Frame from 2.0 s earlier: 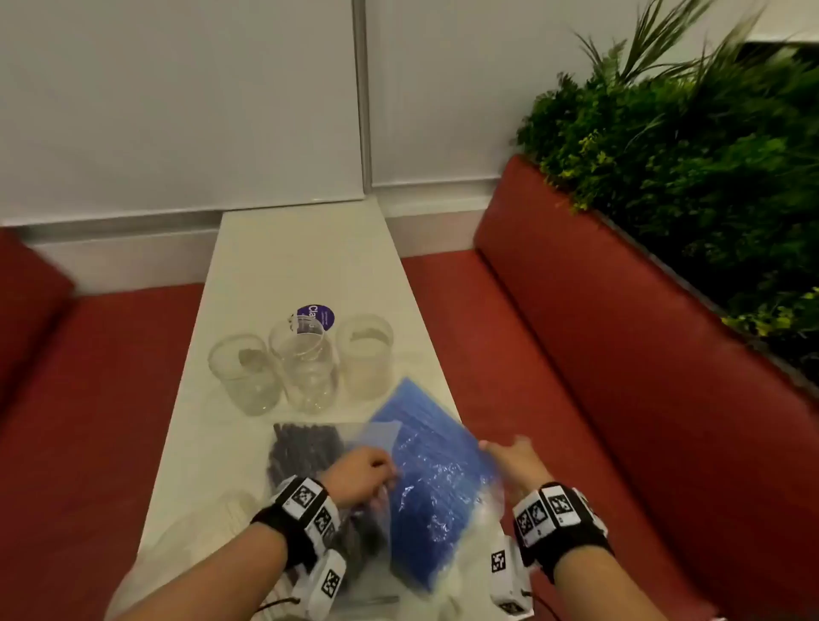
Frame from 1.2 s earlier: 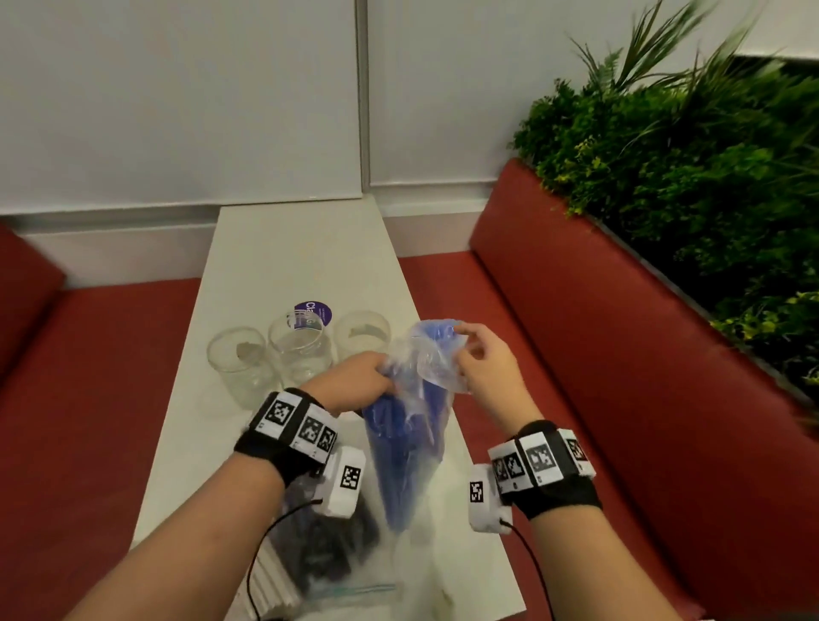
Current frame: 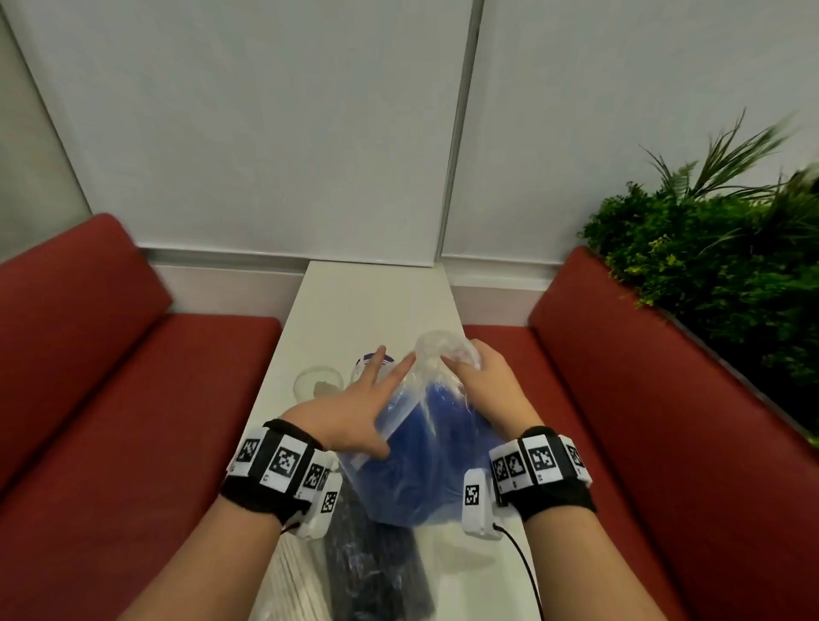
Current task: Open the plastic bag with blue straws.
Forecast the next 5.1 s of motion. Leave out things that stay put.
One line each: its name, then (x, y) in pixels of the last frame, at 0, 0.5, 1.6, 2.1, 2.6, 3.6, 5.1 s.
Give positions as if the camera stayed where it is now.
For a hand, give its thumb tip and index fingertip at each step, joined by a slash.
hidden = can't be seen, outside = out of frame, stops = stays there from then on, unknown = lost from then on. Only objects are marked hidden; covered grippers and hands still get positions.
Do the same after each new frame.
clear plastic bag of blue straws: (420, 442) (418, 440) (444, 421) (442, 411) (463, 415) (454, 441) (439, 463)
left hand: (386, 456)/(415, 354) (363, 343)/(378, 342) (413, 314)/(407, 323) (418, 351)/(422, 345) (466, 357)/(454, 361) (461, 373)/(446, 382) (417, 392)/(425, 419)
right hand: (442, 353)/(446, 349) (467, 327)/(469, 329) (535, 277)/(527, 291) (524, 293)/(516, 307) (460, 336)/(456, 360) (479, 376)/(473, 381) (450, 414)/(445, 412)

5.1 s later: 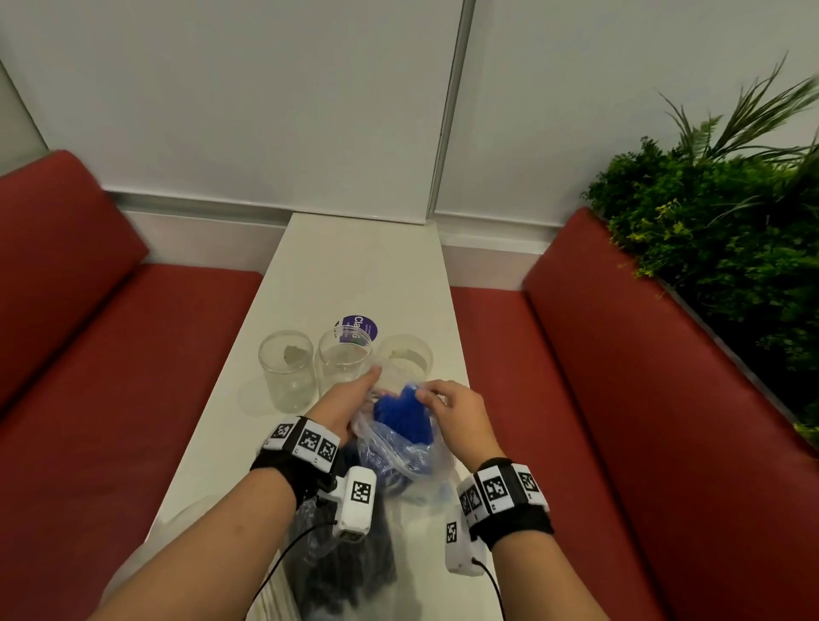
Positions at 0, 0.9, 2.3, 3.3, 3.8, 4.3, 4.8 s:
clear plastic bag of blue straws: (403, 442) (420, 437) (423, 428) (408, 445) (415, 455) (406, 464) (382, 483)
left hand: (383, 365)/(392, 394) (379, 429)/(389, 423) (386, 433)/(398, 433) (372, 413)/(369, 398) (381, 390)/(387, 400) (370, 409)/(364, 404) (345, 412)/(363, 427)
right hand: (418, 391)/(413, 388) (432, 409)/(416, 387) (454, 391)/(435, 376) (436, 407)/(422, 402) (431, 395)/(419, 393) (433, 442)/(408, 397) (404, 476)/(402, 417)

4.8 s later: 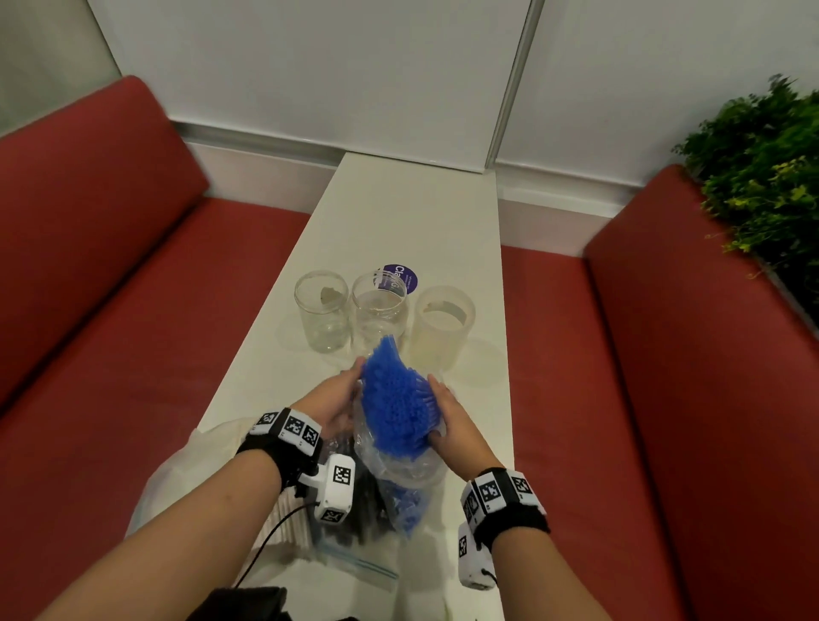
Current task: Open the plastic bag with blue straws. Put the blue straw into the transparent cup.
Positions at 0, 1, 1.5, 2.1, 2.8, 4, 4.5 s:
clear plastic bag of blue straws: (399, 433) (384, 456) (382, 459) (385, 454) (408, 462) (408, 462) (401, 460)
bunch of blue straws: hidden hidden hidden (364, 348) (380, 281) (443, 198) (429, 290)
left hand: (370, 359)/(387, 376) (336, 359)/(343, 364) (328, 351)/(334, 363) (353, 348)/(368, 358) (382, 329)/(402, 337) (358, 332)/(367, 345) (377, 413)/(375, 393)
right hand: (424, 429)/(429, 372) (395, 417)/(383, 397) (364, 406)/(354, 398) (363, 329)/(363, 317) (378, 249)/(388, 238) (433, 200)/(450, 212) (422, 289)/(434, 286)

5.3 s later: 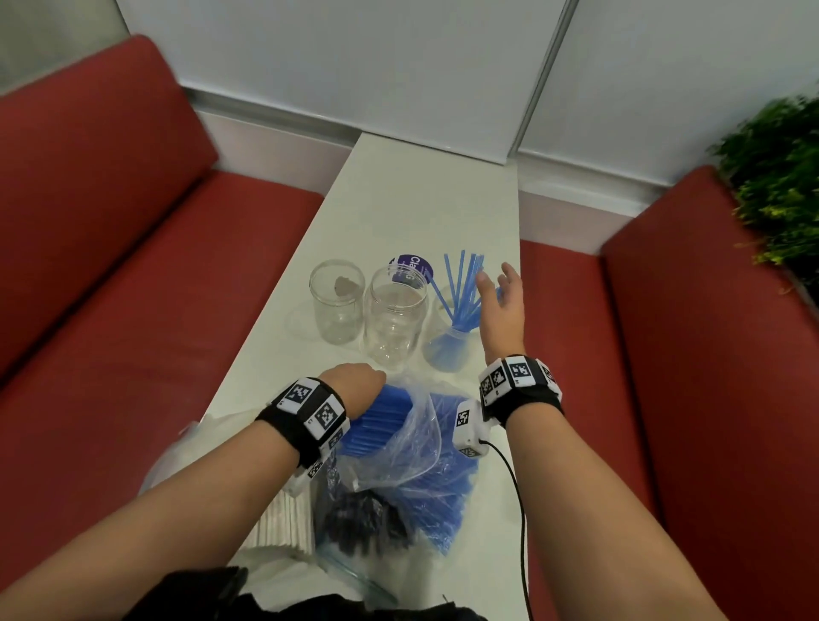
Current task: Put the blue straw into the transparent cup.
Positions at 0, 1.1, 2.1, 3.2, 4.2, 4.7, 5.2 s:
clear plastic bag of blue straws: (412, 455) (393, 480) (393, 480) (411, 432) (391, 509) stops
bunch of blue straws: hidden hidden (455, 259) (465, 301) hidden hidden hidden
bunch of blue straws: hidden hidden hidden hidden (391, 364) (471, 250) (463, 252)
left hand: (365, 391)/(369, 386) (479, 282)/(439, 306) (417, 309)/(420, 318) (374, 381)/(379, 382) (378, 346)/(372, 341) (385, 258)/(402, 279) (423, 311)/(439, 321)
right hand: (482, 275)/(503, 266) (379, 340)/(386, 350) (429, 205)/(450, 230) (470, 261)/(475, 259) (369, 366)/(371, 374) (431, 216)/(439, 251) (424, 213)/(441, 241)

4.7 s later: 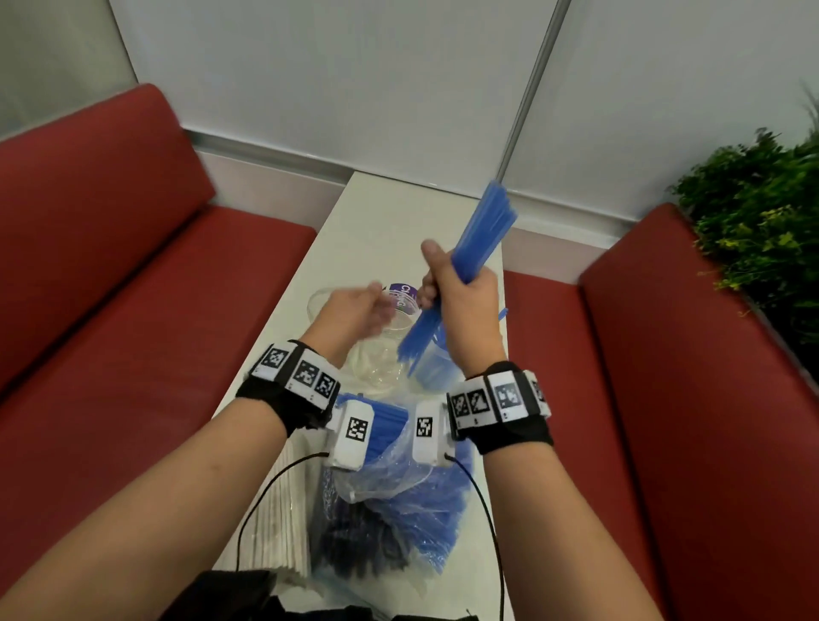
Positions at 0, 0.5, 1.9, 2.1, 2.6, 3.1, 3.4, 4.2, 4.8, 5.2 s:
clear plastic bag of blue straws: (403, 480) (403, 480) (407, 450) (407, 451) (407, 456) (409, 457) (406, 457) (409, 468) stops
bunch of blue straws: (458, 273) (451, 275) (466, 312) (466, 315) (461, 320) hidden hidden hidden hidden hidden
bunch of blue straws: hidden hidden hidden hidden hidden hidden hidden (397, 363) (455, 279) (446, 305)
left hand: (381, 282)/(397, 301) (416, 330)/(430, 339) (382, 415)/(382, 416) (377, 413)/(381, 415) (372, 416)/(376, 415) (387, 421)/(388, 407) (390, 421)/(386, 408) (456, 300)/(435, 319) (419, 329)/(429, 341) (409, 356)/(411, 364)
right hand: (423, 244)/(431, 273) (418, 241)/(433, 264) (464, 274)/(471, 284) (470, 271)/(481, 272) (466, 271)/(481, 259) (446, 290)/(461, 274) (452, 288)/(454, 261) (363, 355)/(385, 374) (407, 270)/(427, 297) (408, 278)/(425, 303)

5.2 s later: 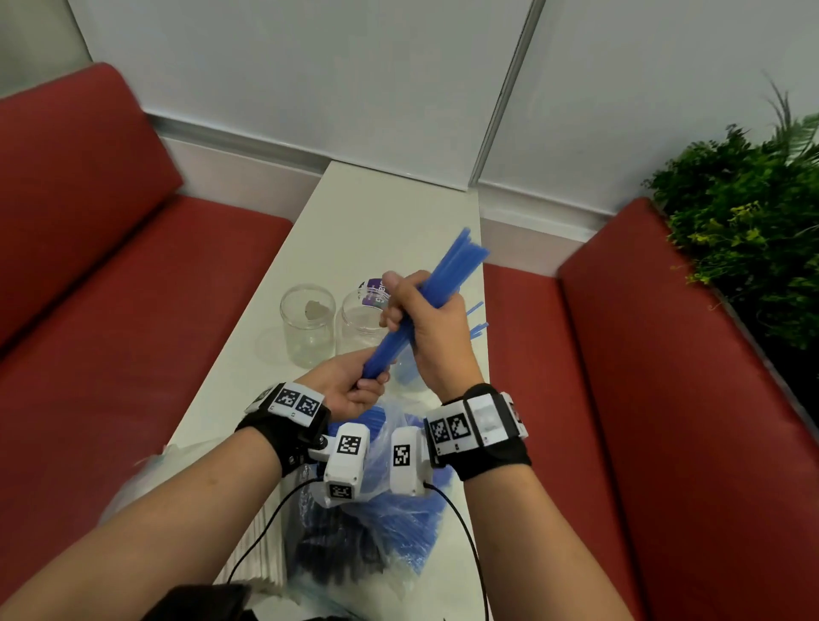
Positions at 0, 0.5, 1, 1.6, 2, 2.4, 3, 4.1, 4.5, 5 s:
clear plastic bag of blue straws: (384, 493) (385, 453) (390, 454) (388, 460) (390, 468) (379, 474) (381, 476) (381, 476) (381, 476) (395, 454)
bunch of blue straws: (424, 306) (511, 221) (454, 315) hidden hidden hidden hidden hidden hidden hidden
bunch of blue straws: hidden hidden hidden hidden hidden hidden (391, 341) (417, 322) (465, 232) (441, 304)
left hand: (386, 358)/(389, 365) (363, 392)/(360, 397) (360, 417)/(361, 411) (353, 409)/(356, 410) (352, 408)/(353, 410) (345, 388)/(343, 381) (413, 236)/(425, 242) (378, 363)/(377, 374) (364, 356)/(371, 371) (375, 426)/(368, 403)
right hand: (383, 279)/(401, 305) (498, 178)/(501, 213) (444, 280)/(446, 296) (451, 271)/(451, 263) (437, 298)/(457, 277) (362, 410)/(343, 369) (364, 320)/(376, 340) (398, 274)/(423, 309) (466, 174)/(473, 215) (434, 258)/(438, 286)

